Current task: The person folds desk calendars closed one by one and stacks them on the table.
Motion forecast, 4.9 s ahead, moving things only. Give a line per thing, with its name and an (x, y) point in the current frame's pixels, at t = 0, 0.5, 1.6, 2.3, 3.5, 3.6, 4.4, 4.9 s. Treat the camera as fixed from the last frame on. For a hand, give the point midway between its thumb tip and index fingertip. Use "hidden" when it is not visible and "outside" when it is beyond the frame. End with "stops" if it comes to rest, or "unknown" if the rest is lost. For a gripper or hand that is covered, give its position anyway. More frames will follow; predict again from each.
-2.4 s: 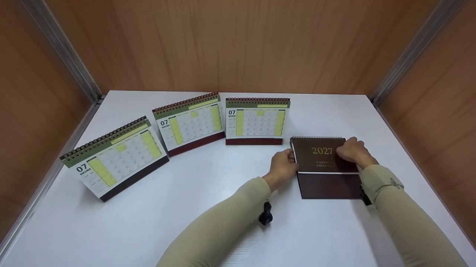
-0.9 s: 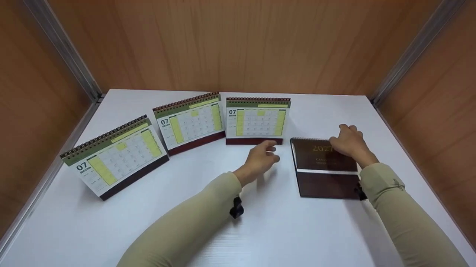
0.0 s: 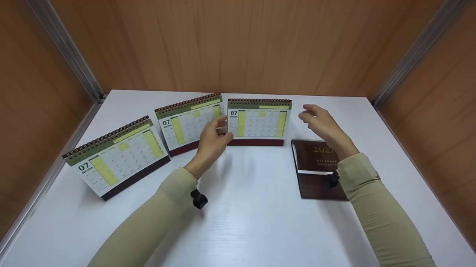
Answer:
right hand: (298, 110) (290, 107) (285, 107) (281, 101) (290, 92) (291, 91) (296, 93) (292, 98)

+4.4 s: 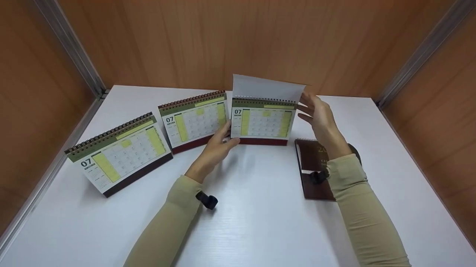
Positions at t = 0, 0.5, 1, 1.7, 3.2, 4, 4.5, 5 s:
left hand: (231, 128) (230, 127) (227, 123) (225, 122) (229, 120) (231, 109) stops
right hand: (302, 92) (298, 97) (301, 100) (298, 106) (296, 109) (291, 108) (288, 110) (288, 111)

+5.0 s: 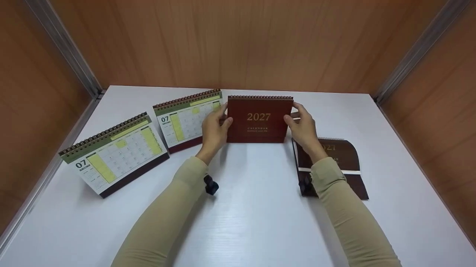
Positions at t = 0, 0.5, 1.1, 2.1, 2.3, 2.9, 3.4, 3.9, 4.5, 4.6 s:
red 2027 desk calendar: (259, 119) (261, 120) (259, 127) (256, 139) (255, 140) (255, 142) stops
left hand: (226, 109) (227, 110) (224, 116) (222, 126) (222, 128) (222, 128) (224, 128) stops
right hand: (284, 109) (287, 110) (288, 115) (283, 126) (283, 127) stops

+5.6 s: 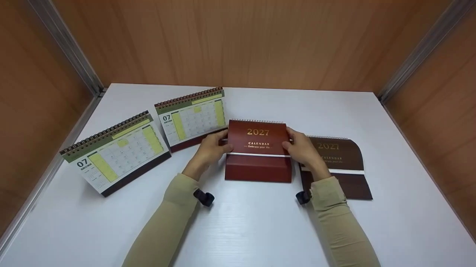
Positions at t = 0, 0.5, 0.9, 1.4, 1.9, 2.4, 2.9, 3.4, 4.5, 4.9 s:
left hand: (229, 137) (228, 139) (228, 140) (230, 141) (229, 140) (229, 138) (227, 129) (240, 123) (245, 140) (244, 142)

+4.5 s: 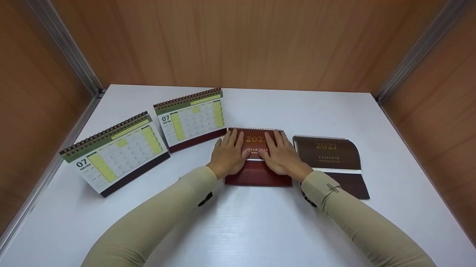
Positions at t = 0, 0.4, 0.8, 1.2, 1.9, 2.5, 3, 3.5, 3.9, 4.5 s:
left hand: (243, 140) (243, 142) (243, 143) (243, 144) (243, 144) (243, 145) (241, 145) (238, 141) (230, 136) (226, 145)

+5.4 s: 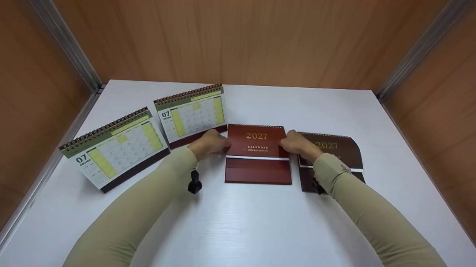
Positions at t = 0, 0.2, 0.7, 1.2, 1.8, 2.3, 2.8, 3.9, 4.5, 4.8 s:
red 2027 desk calendar: (257, 152) (258, 152) (257, 152) (259, 149) (272, 146) (298, 144) (319, 150) (331, 161) stops
left hand: (227, 145) (227, 146) (226, 145) (226, 141) (239, 139) (262, 136) (283, 141) (298, 152) stops
right hand: (279, 145) (282, 140) (280, 140) (283, 137) (296, 131) (320, 129) (336, 136) (352, 143) stops

